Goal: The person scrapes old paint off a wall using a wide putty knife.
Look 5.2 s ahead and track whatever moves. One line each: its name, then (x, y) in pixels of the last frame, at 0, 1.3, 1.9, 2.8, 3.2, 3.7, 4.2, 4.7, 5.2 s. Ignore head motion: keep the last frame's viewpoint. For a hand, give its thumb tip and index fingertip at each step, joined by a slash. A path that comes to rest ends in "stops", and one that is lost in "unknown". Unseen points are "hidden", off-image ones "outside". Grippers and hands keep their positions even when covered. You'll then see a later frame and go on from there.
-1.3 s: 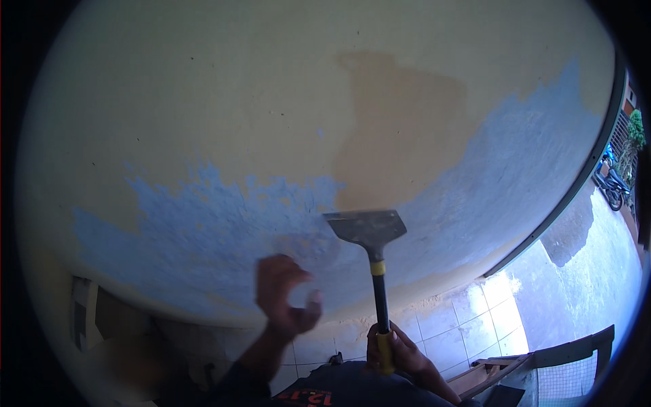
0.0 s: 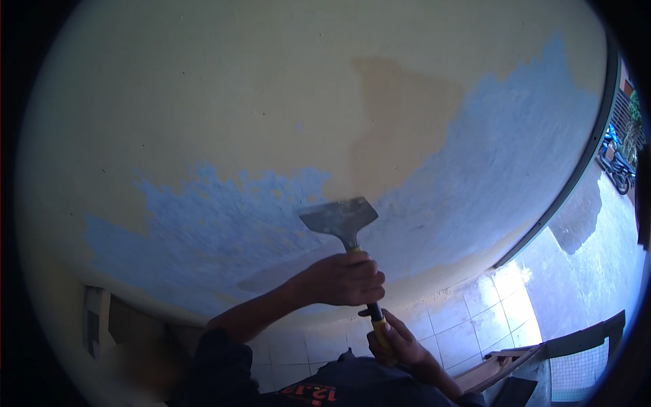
wide scraper with black and yellow handle: (355, 254) (385, 242) (394, 248) (387, 241) (381, 234) (378, 260) (373, 254) (393, 227) (395, 231)
left hand: (372, 287)/(370, 289) (278, 232)/(233, 200) (293, 207)/(244, 176) (293, 207)/(248, 175) (294, 212)/(251, 178) (297, 216)/(250, 178) (297, 215)/(255, 177) (299, 212)/(257, 172) (301, 211)/(257, 171)
right hand: (385, 325)/(362, 316) (412, 312)/(387, 309) (412, 316)/(386, 314) (397, 313)/(376, 326) (384, 316)/(362, 333) (373, 327)/(348, 344) (372, 321)/(346, 338) (385, 315)/(357, 335) (393, 305)/(363, 324)

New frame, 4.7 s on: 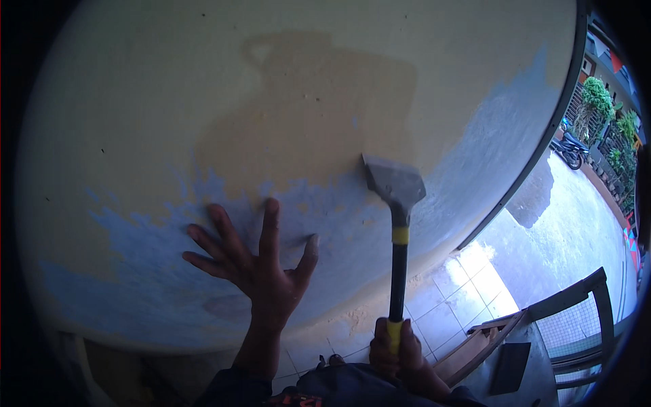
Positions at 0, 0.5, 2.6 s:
wide scraper with black and yellow handle: (400, 238) (404, 241) (393, 268)
left hand: (313, 240)/(265, 201) (314, 239)/(264, 200) (293, 250)/(223, 215)

